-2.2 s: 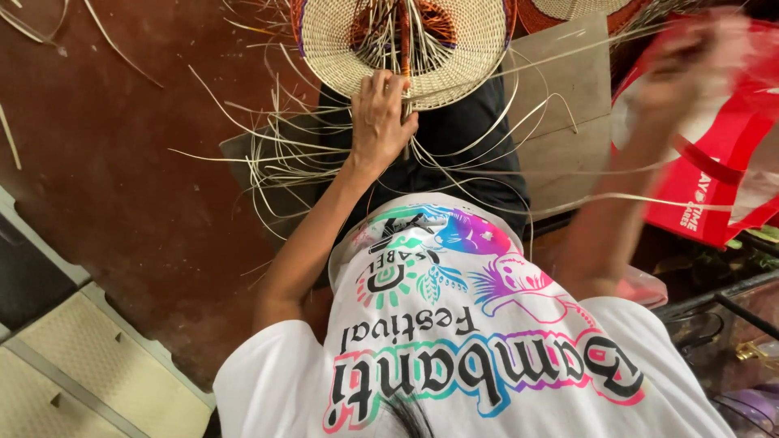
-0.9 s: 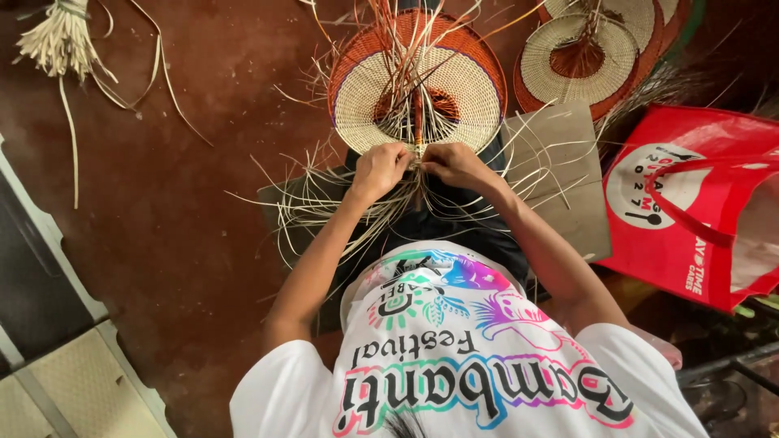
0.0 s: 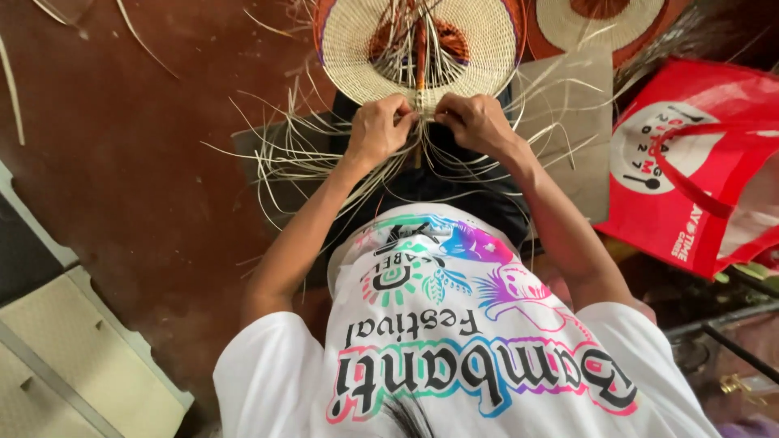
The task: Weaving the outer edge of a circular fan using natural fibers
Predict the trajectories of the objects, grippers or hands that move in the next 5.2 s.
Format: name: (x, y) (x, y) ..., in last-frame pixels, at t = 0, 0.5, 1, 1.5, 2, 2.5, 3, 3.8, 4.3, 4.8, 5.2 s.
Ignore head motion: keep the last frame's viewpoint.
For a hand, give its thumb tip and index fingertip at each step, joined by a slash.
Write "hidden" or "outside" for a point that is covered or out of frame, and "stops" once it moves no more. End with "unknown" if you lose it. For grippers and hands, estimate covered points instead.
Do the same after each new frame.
round cream and orange woven fan with loose fibers: (421, 34) (423, 52) (419, 43) (427, 43) (425, 36) (427, 42) (424, 41) stops
left hand: (415, 118)/(409, 119) (406, 124)/(398, 129) (419, 120)/(422, 125) (434, 119)/(429, 138) (430, 106)/(414, 125) (427, 119)/(432, 111) (425, 118)/(425, 123) (428, 107)/(427, 116) (410, 111)/(409, 111) (409, 97)/(396, 109) (430, 152)/(421, 149)
right hand: (441, 120)/(443, 115) (447, 129)/(453, 131) (445, 135)/(450, 143) (452, 84)/(451, 77) (436, 128)/(434, 118) (433, 127)/(435, 124) (437, 120)/(430, 101) (542, 52)/(530, 59) (446, 135)/(454, 142) (455, 153)/(453, 159) (439, 136)/(445, 158)

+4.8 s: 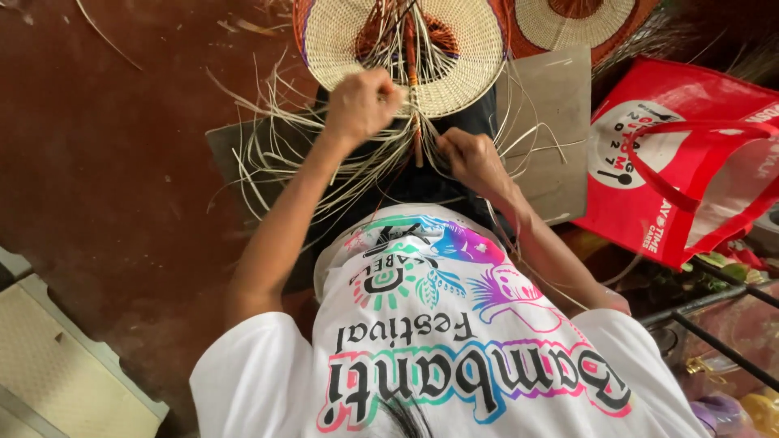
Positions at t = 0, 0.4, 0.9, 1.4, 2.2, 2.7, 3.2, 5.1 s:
round cream and orange woven fan with loose fibers: (408, 32) (411, 33) outside outside outside outside (538, 77) (444, 92)
left hand: (399, 88)/(385, 101) (420, 145)/(410, 142) (415, 134)/(409, 139) (436, 91)/(435, 77) (430, 76)/(437, 71) outside (397, 153)/(385, 152) outside/(428, 2)
right hand: (447, 146)/(445, 152) (430, 128)/(436, 151) (415, 73)/(424, 83) (429, 87)/(438, 94) (382, 136)/(398, 129) (408, 165)/(408, 132) (410, 143)/(402, 94) outside

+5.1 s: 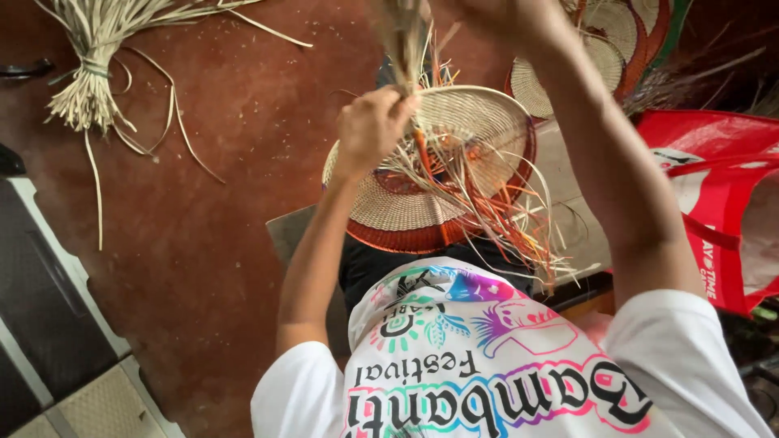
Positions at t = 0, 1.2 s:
round cream and orange woven fan with loose fibers: (428, 168) (423, 184)
left hand: (422, 104)/(407, 108) (414, 124)/(414, 109)
right hand: (445, 23)/(448, 26) (416, 99)/(415, 93)

